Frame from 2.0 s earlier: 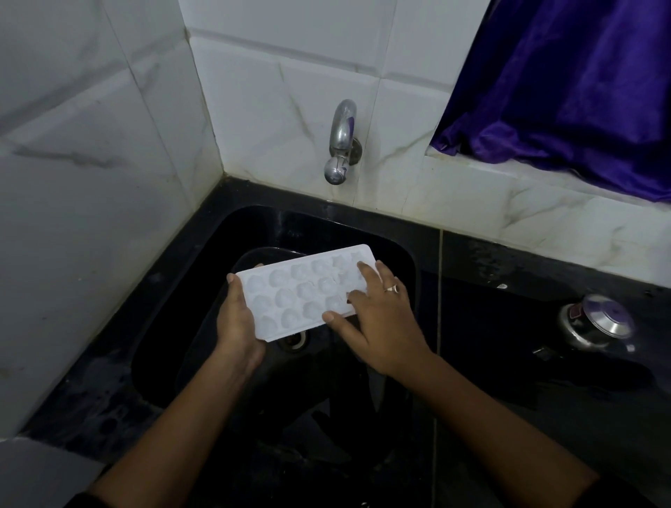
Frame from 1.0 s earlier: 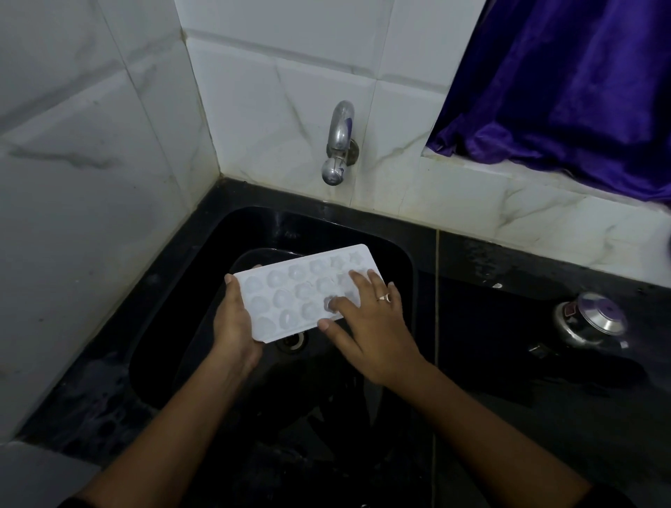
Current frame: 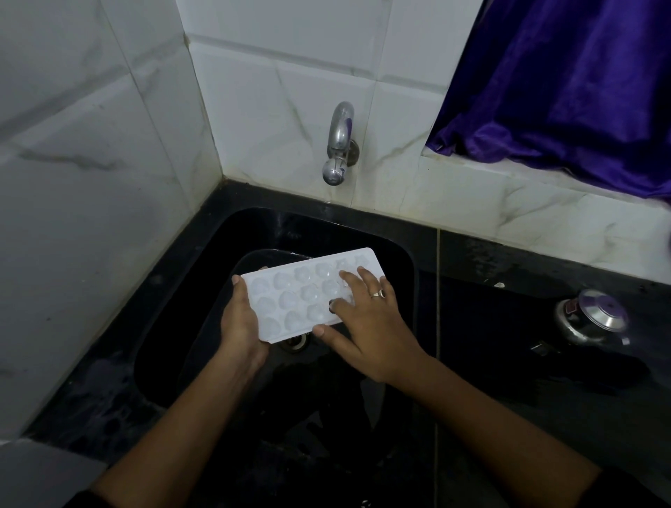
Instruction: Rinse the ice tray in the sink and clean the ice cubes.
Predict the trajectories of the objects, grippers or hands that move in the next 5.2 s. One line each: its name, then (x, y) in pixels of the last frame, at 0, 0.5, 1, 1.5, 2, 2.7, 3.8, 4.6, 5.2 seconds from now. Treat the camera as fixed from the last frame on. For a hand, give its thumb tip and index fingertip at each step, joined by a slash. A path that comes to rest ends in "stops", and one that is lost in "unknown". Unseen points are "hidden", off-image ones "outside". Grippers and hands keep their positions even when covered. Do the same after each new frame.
white plastic ice tray: (317, 294) (314, 298) (316, 295) (322, 294) (318, 295) (322, 293) (288, 278) (285, 275) (291, 272)
left hand: (235, 275)/(269, 273) (234, 278)/(267, 275) (237, 278)/(270, 276) (241, 278)/(275, 277) (238, 277)/(271, 274) (240, 274)/(274, 272) (210, 251)/(247, 253) (208, 244)/(244, 248) (213, 239)/(249, 249)
right hand: (320, 326)/(330, 311) (329, 325)/(332, 309) (326, 328)/(332, 309) (330, 316)/(337, 306) (332, 319)/(337, 304) (310, 322)/(317, 313) (266, 312)/(279, 297) (250, 302)/(271, 292) (229, 306)/(253, 296)

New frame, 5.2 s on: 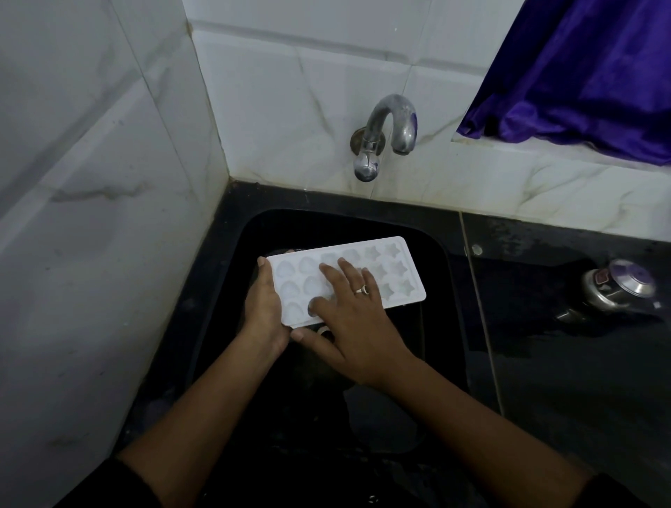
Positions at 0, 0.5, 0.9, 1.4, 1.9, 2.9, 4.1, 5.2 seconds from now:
white plastic ice tray: (345, 282) (342, 287) (338, 280) (346, 286) (347, 287) (353, 287) (356, 294) (352, 295)
left hand: (258, 257)/(294, 262) (262, 259)/(297, 267) (258, 256)/(293, 261) (262, 258)/(298, 263) (266, 258)/(303, 265) (272, 260)/(307, 269) (273, 271)/(310, 274) (270, 274)/(303, 275)
right hand: (300, 331)/(313, 312) (306, 326)/(315, 313) (306, 327)/(314, 309) (310, 327)/(317, 312) (309, 334)/(320, 314) (309, 334)/(324, 318) (301, 345)/(306, 326) (301, 362)/(306, 329)

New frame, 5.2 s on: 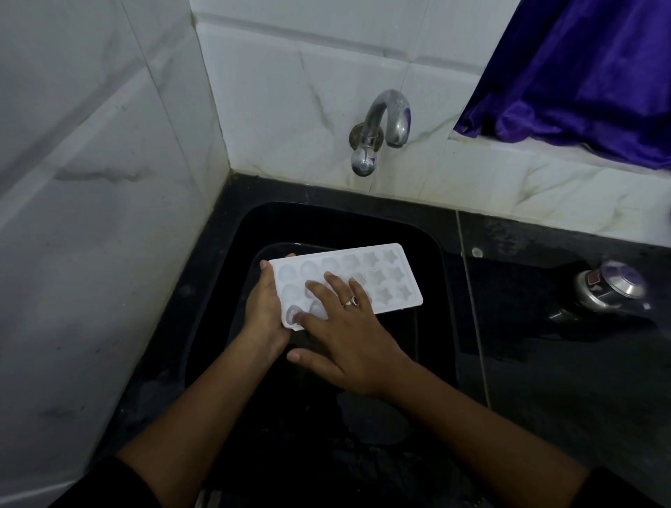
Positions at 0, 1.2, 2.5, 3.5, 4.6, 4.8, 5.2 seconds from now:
white plastic ice tray: (345, 286) (350, 282) (329, 284) (366, 271) (319, 265) stops
left hand: (265, 262)/(298, 265) (269, 258)/(302, 261) (251, 258)/(285, 259) (269, 247)/(303, 254) (255, 259)/(272, 258) stops
right hand: (291, 347)/(298, 316) (285, 345)/(297, 312) (332, 337)/(329, 290) (430, 248)/(430, 256) (384, 203)/(385, 200) (370, 156)/(362, 170) (361, 150)/(358, 166)

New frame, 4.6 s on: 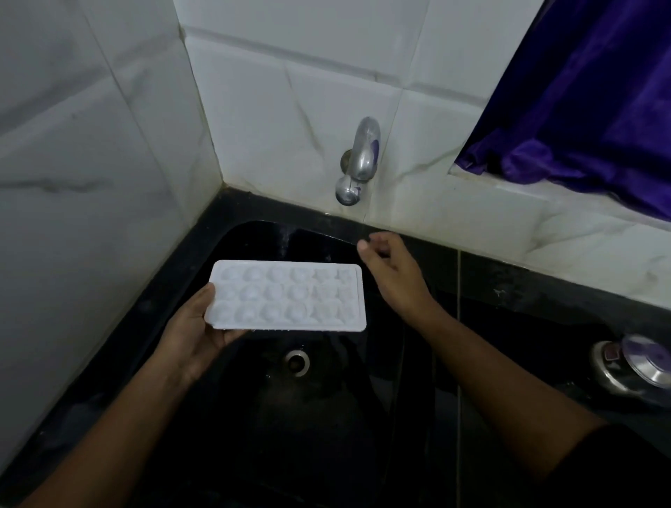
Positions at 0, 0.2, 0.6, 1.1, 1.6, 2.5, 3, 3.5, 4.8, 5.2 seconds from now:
white plastic ice tray: (286, 296) (284, 294) (287, 292) (278, 314) (274, 297) (293, 297) (310, 294) (314, 287) (358, 308) (381, 312)
left hand: (213, 284)/(236, 283) (211, 280)/(236, 280) (214, 280)/(238, 281) (210, 299)/(234, 299) (192, 286)/(226, 285) (217, 285)/(260, 287) (241, 263)/(269, 270) (253, 253)/(279, 261) (302, 261)/(321, 275) (314, 264)/(334, 276)
right hand: (358, 239)/(366, 234) (353, 185)/(347, 199) (346, 178)/(344, 194) (346, 300)/(334, 301) (343, 257)/(337, 278) (361, 252)/(358, 273) (317, 341)/(342, 290) (324, 349)/(346, 291) (317, 349)/(342, 286) (313, 331)/(341, 274)

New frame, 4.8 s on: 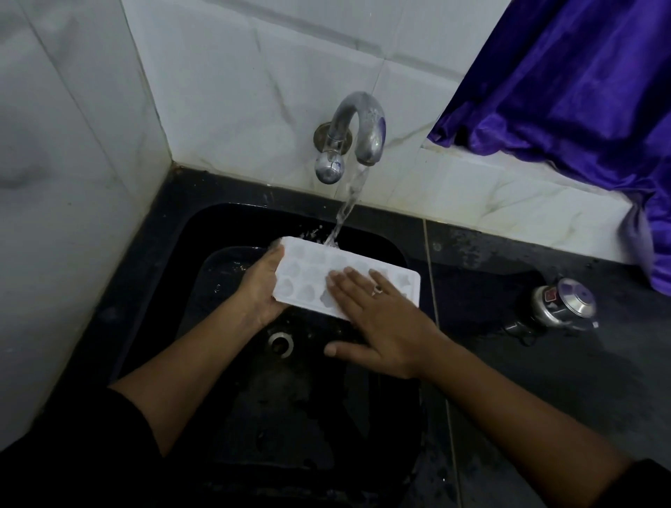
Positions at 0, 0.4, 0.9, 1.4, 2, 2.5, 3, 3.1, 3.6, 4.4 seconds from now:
white plastic ice tray: (347, 285) (370, 287) (369, 285) (370, 287) (359, 277) (305, 274) (287, 275) (289, 273) (301, 265) (331, 279)
left hand: (286, 245)/(305, 256) (299, 246)/(318, 256) (299, 249)/(325, 256) (305, 251)/(333, 256) (291, 246)/(319, 251) (241, 250)/(266, 246) (218, 251)/(248, 246) (216, 253)/(249, 248) (228, 248)/(257, 244) (258, 256)/(282, 259)
right hand: (328, 333)/(338, 268) (321, 316)/(335, 256) (304, 342)/(308, 277) (301, 312)/(314, 256) (292, 312)/(303, 254) (301, 289)/(328, 248) (319, 294)/(340, 248) (326, 297)/(344, 252) (345, 296)/(346, 294) (287, 295)/(296, 303)

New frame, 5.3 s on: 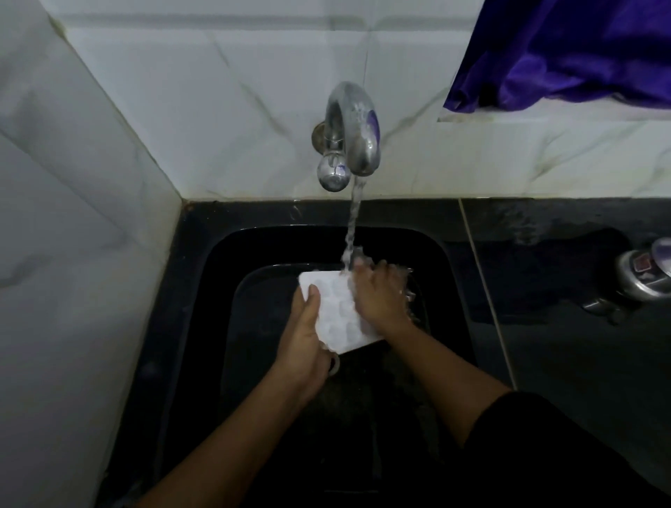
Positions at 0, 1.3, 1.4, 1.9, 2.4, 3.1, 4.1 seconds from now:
white plastic ice tray: (353, 307) (374, 304) (359, 295) (352, 296) (347, 297) (314, 312) (379, 340)
left hand: (311, 287)/(326, 280) (333, 269)/(345, 269) (326, 262)/(337, 264) (320, 270)/(328, 268) (305, 273)/(320, 262) (241, 285)/(269, 274) (364, 264)/(361, 277)
right hand: (351, 261)/(373, 264) (354, 271)/(384, 271) (333, 284)/(358, 277) (339, 273)/(363, 268) (365, 260)/(380, 263) (364, 251)/(353, 277) (438, 355)/(401, 348)

